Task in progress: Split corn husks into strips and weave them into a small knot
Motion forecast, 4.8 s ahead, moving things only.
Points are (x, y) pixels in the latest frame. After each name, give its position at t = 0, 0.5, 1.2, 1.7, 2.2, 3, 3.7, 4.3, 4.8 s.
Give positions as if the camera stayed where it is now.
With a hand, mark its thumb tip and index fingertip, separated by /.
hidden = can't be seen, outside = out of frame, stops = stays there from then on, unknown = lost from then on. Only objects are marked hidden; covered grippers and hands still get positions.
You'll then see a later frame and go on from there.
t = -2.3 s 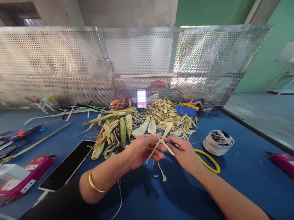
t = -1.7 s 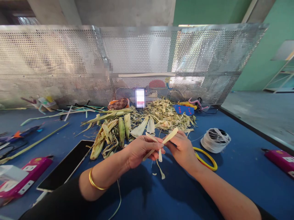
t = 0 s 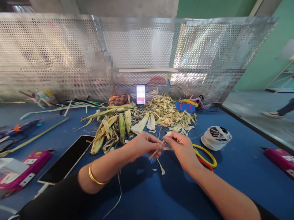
knotted corn husk strips: (163, 143) (161, 137) (159, 138) (158, 133) (158, 134) (158, 136) (159, 136) (157, 132) (163, 130)
left hand: (167, 148)/(164, 153) (164, 139)/(165, 138) (164, 136)/(161, 138) (158, 127)/(160, 130) (161, 133)/(158, 134) (160, 135)/(158, 134) (163, 136)/(161, 136) (161, 129)/(161, 134) (141, 113)/(162, 128)
right hand: (164, 137)/(165, 144) (158, 151)/(151, 148) (159, 151)/(156, 152) (165, 142)/(161, 137) (164, 141)/(166, 147) (168, 139)/(170, 145) (165, 137)/(166, 141) (172, 131)/(171, 130) (168, 136)/(168, 142)

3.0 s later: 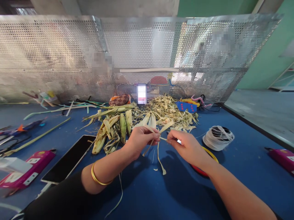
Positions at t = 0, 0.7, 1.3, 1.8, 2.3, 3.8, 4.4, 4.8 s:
knotted corn husk strips: (159, 136) (160, 136) (159, 132) (164, 130) (160, 134) (159, 140) (160, 137) (162, 137)
left hand: (161, 135)/(159, 134) (164, 136)/(162, 136) (162, 129)/(162, 134) (142, 113)/(163, 128) (163, 131)/(162, 134) (162, 139)/(163, 138) (164, 138)/(164, 137) (165, 140)/(165, 139)
right hand: (169, 139)/(172, 145) (166, 137)/(168, 141) (173, 131)/(172, 129) (169, 136)/(169, 142) (164, 140)/(162, 143) (162, 142)/(162, 146) (155, 152)/(150, 150) (157, 150)/(153, 150)

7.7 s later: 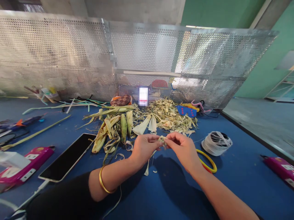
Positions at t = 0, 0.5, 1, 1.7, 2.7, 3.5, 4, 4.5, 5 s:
knotted corn husk strips: (162, 141) (163, 143) (163, 145) (164, 149) (166, 151) (164, 148) (158, 140) (158, 143) (159, 142)
left hand: (164, 143)/(164, 140) (163, 144)/(163, 146) (159, 146)/(161, 141) (159, 148)/(162, 150) (173, 156)/(168, 158) (169, 148)/(164, 151) (166, 140)/(161, 145) (165, 137)/(161, 143) (165, 136)/(162, 141)
right hand: (165, 139)/(166, 143) (161, 142)/(167, 138) (161, 144)/(163, 141) (163, 144)/(165, 147) (166, 140)/(167, 145) (167, 137)/(170, 143) (160, 151)/(154, 148) (162, 151)/(157, 149) (166, 142)/(167, 138)

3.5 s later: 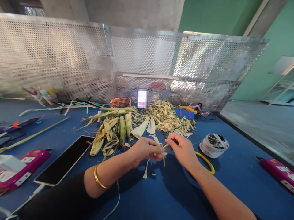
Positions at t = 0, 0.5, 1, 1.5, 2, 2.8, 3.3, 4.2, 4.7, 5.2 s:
knotted corn husk strips: (163, 150) (157, 142) (157, 145) (158, 145) (161, 147) (165, 161) (160, 148) (162, 149) (164, 154) (163, 147)
left hand: (168, 150)/(163, 154) (165, 143)/(159, 148) (163, 140)/(159, 146) (164, 139)/(160, 144) (164, 142)/(161, 146) (172, 157)/(167, 162) (166, 140)/(164, 148) (167, 144)/(165, 151) (169, 152)/(165, 155) (170, 141)/(165, 151)
right hand: (166, 140)/(168, 145) (159, 154)/(153, 151) (160, 154)/(156, 152) (165, 144)/(165, 141) (166, 141)/(170, 150) (161, 144)/(162, 148) (171, 144)/(165, 141) (164, 138)/(165, 146) (166, 139)/(166, 139) (160, 135)/(163, 139)

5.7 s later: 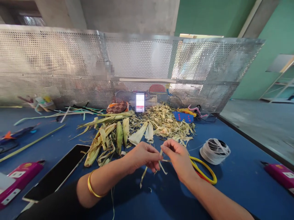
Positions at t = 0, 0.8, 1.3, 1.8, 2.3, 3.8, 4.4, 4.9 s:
knotted corn husk strips: (160, 160) (158, 148) (157, 148) (156, 146) (155, 149) (151, 140) (157, 155) (165, 170)
small silver metal tool: hidden (171, 152) (170, 154) hidden hidden (217, 141) (221, 158) (202, 146)
left hand: (167, 159)/(160, 165) (162, 150)/(159, 154) (162, 149)/(160, 147) (160, 143)/(155, 147) (158, 144)/(156, 150) (153, 136)/(149, 148) (160, 153)/(160, 161) (163, 184)/(166, 169)
right hand: (160, 145)/(163, 151) (157, 160)/(151, 159) (160, 165)/(150, 161) (159, 151)/(159, 153) (159, 154)/(157, 159) (204, 131)/(200, 130) (210, 150)/(205, 150) (192, 142)/(189, 144)

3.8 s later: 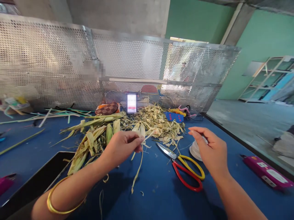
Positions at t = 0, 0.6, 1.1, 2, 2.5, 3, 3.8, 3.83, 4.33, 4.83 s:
knotted corn husk strips: (143, 142) (149, 157) (158, 172) stops
wide pale corn husk: (142, 130) (142, 130) (142, 130) (145, 123) (139, 133) (143, 134) (140, 139) (139, 140) (138, 146) (134, 148)
small silver metal tool: (205, 140) (208, 155) (192, 145) (158, 123) hidden hidden hidden hidden hidden hidden
left hand: (145, 139)/(141, 150) (152, 155)/(152, 163) (155, 187)/(158, 171) (135, 147)/(136, 138) (142, 130)/(141, 133) (145, 146)/(144, 144) (140, 131)/(141, 134) (140, 131)/(141, 134) (140, 131)/(140, 138) (136, 129)/(136, 137)
right hand: (193, 131)/(189, 130) (199, 149)/(194, 149) (183, 142)/(180, 144) (152, 123)/(152, 124) (145, 127)/(147, 130) (145, 128)/(146, 129) (140, 131)/(139, 130) (140, 132)/(139, 131) (140, 131)/(142, 134) (140, 131)/(142, 135)

